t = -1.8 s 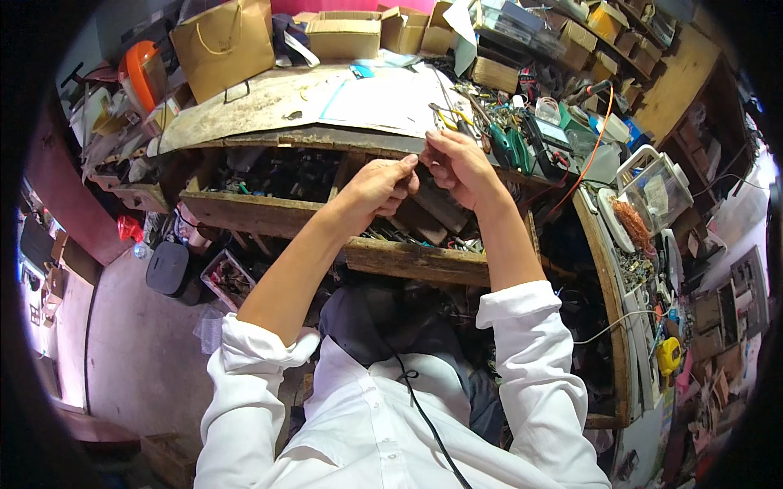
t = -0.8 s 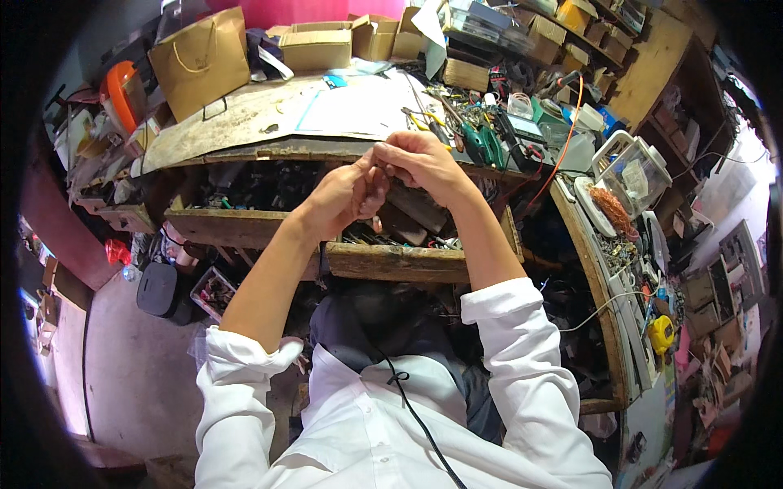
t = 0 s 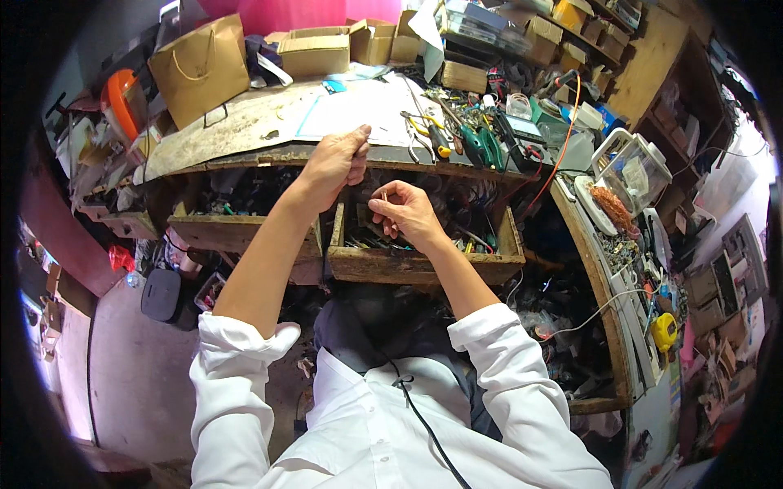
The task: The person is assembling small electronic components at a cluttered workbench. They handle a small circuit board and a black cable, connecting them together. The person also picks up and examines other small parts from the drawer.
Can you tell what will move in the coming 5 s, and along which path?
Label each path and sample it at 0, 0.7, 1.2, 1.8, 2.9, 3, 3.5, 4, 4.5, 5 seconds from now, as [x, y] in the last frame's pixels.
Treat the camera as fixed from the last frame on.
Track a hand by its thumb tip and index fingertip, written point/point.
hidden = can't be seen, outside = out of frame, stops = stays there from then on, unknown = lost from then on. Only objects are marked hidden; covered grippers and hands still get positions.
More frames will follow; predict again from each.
small dark coil component: [367, 130] [371, 122] [366, 117] [381, 149] [388, 194] [388, 194] [350, 128] [385, 161] [383, 175] [373, 136]
thin copper wire: [383, 196] hidden hidden hidden [387, 191] [387, 190] [396, 179] [405, 168] hidden hidden
left hand: [369, 125]/[359, 152] [375, 118]/[362, 146] [369, 115]/[370, 141] [378, 143]/[367, 172] [395, 195]/[397, 209] [398, 198]/[399, 212] [352, 128]/[364, 149] [381, 159]/[377, 185] [380, 170]/[387, 189] [370, 133]/[371, 160]
right hand: [371, 203]/[375, 201] [378, 220]/[381, 207] [370, 184]/[378, 208] [383, 207]/[371, 206] [383, 179]/[388, 189] [386, 175]/[388, 185] [378, 208]/[383, 227] [417, 168]/[406, 179] [389, 166]/[394, 190] [382, 229]/[381, 238]

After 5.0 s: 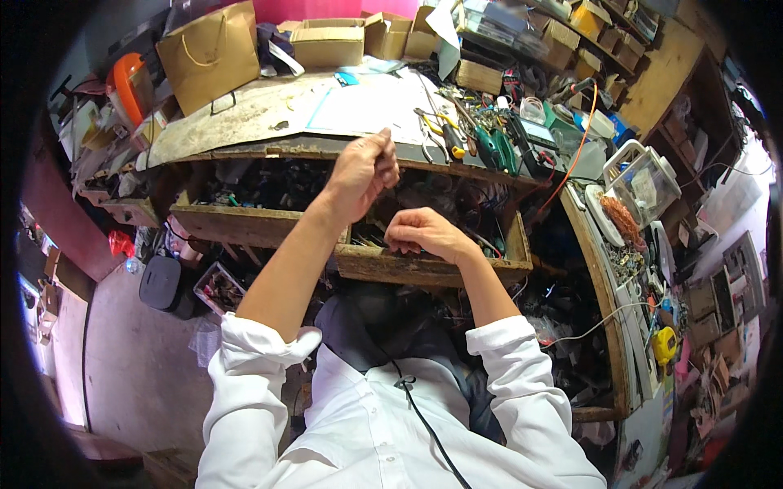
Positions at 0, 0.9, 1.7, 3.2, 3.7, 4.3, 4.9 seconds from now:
small dark coil component: [388, 133] [373, 130] [373, 150] [381, 131] [408, 177] [382, 165] [361, 116]
thin copper wire: hidden hidden [387, 190] hidden [415, 164] hidden hidden
left hand: [385, 130]/[384, 157] [376, 129]/[371, 156] [375, 150]/[376, 175] [379, 128]/[370, 153] [402, 175]/[400, 202] [377, 155]/[388, 177] [362, 116]/[361, 140]
right hand: [392, 229]/[390, 238] [400, 209]/[403, 224] [394, 209]/[402, 224] [392, 228]/[391, 233] [417, 153]/[414, 167] [407, 159]/[411, 182] [395, 215]/[400, 231]

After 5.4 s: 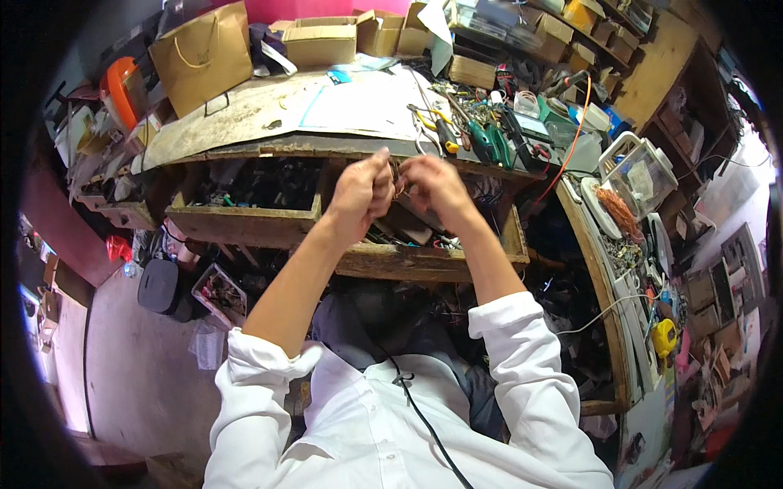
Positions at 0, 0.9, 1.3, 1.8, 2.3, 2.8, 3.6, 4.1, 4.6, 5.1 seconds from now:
small dark coil component: [388, 153] hidden hidden [422, 149] [375, 97] [361, 120] [392, 188] [394, 185] [376, 182] [396, 190]
thin copper wire: [399, 183] hidden hidden [423, 131] hidden hidden hidden [396, 186] [381, 192] [390, 191]
left hand: [384, 151]/[373, 182] [373, 44]/[379, 67] [350, 108]/[356, 134] [417, 142]/[418, 168] [376, 92]/[367, 117] [361, 115]/[365, 141] [390, 172]/[388, 191] [382, 173]/[389, 178] [368, 172]/[372, 176] [394, 180]/[403, 187]
right hand: [414, 170]/[405, 174] [374, 199]/[377, 216] [415, 135]/[421, 170] [431, 102]/[428, 126] [401, 198]/[380, 200] [400, 157]/[415, 187] [394, 193]/[392, 185] [406, 183]/[403, 189] [385, 202]/[389, 197] [392, 199]/[390, 194]

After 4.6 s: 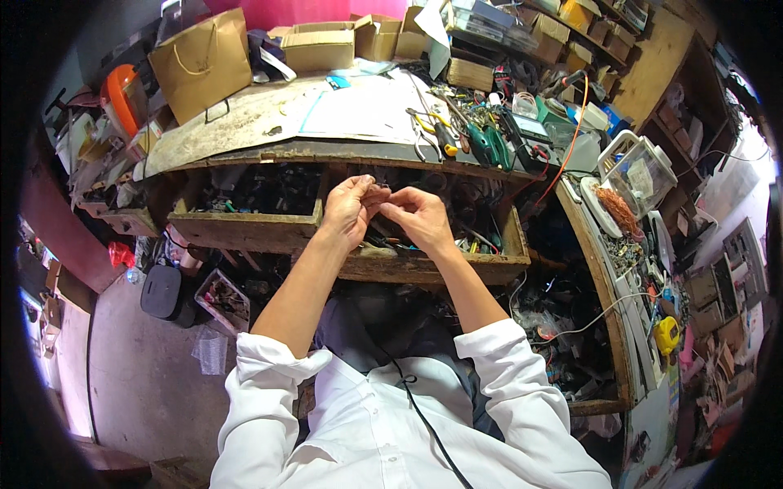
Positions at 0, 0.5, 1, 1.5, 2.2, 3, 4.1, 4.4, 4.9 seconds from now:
small dark coil component: [377, 186] [397, 194] [400, 193] [396, 196] [404, 174] [371, 150] [400, 173] [381, 131] [404, 173]
thin copper wire: [382, 196] [391, 194] [401, 193] [399, 197] [392, 189] [383, 179] [399, 161] [402, 160] [407, 160]
left hand: [369, 175]/[374, 180] [395, 183]/[404, 190] [387, 185]/[399, 191] [385, 182]/[389, 182] [400, 174]/[401, 191] [371, 144]/[371, 164] [394, 164]/[403, 184] [377, 128]/[380, 151] [401, 168]/[405, 188]
right hand: [387, 205]/[390, 200] [393, 202]/[391, 197] [403, 195]/[408, 193] [403, 198]/[406, 196] [406, 174]/[408, 174] [386, 191]/[397, 209] [398, 135]/[405, 160] [388, 227]/[377, 220] [412, 137]/[412, 165]

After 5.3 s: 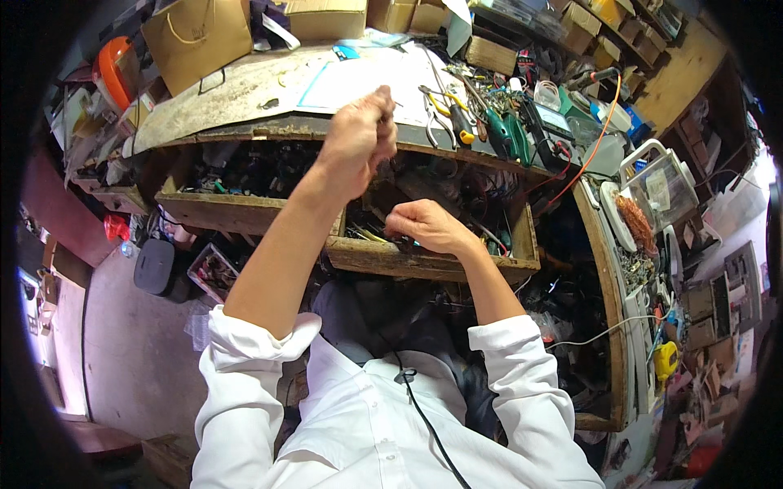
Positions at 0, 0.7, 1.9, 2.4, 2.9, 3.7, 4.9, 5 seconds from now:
small dark coil component: [388, 92] [377, 90] [384, 87] [371, 94] [386, 51] [383, 82] [355, 87] [357, 99]
left hand: [381, 87]/[383, 112] [373, 88]/[381, 115] [381, 87]/[375, 117] [369, 89]/[378, 120] [379, 49]/[371, 76] [379, 80]/[373, 113] [350, 63]/[353, 93] [357, 93]/[364, 120]
right hand: [392, 212]/[396, 224] [390, 215]/[403, 232] [409, 198]/[393, 186] [406, 126]/[417, 162] [391, 209]/[375, 195] [414, 182]/[394, 164] [403, 171]/[416, 201] [404, 148]/[417, 181]

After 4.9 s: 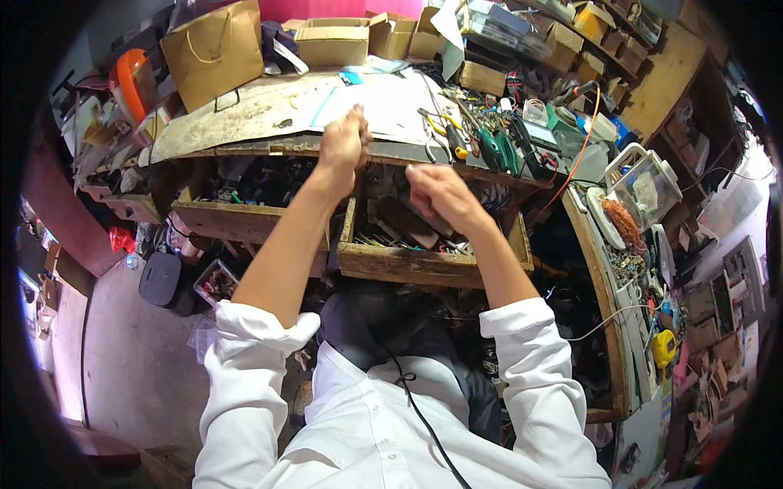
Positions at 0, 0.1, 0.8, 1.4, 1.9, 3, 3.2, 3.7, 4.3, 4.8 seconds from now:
small dark coil component: [361, 109] [362, 119] [387, 81] [406, 162] [345, 82] [407, 164] [393, 137] [384, 149] [358, 88] [395, 120]
left hand: [356, 88]/[359, 114] [362, 114]/[369, 138] [382, 83]/[386, 104] [400, 158]/[401, 181] [347, 89]/[355, 113] [402, 153]/[404, 184] [390, 134]/[382, 166] [381, 142]/[392, 170] [362, 92]/[359, 125] [392, 119]/[384, 146]
right hand: [403, 183]/[415, 210] [404, 162]/[416, 191] [372, 228]/[368, 224] [430, 121]/[419, 141] [381, 200]/[396, 224] [415, 129]/[417, 161] [418, 165]/[408, 169] [402, 145]/[411, 180] [392, 202]/[404, 224] [411, 192]/[405, 166]

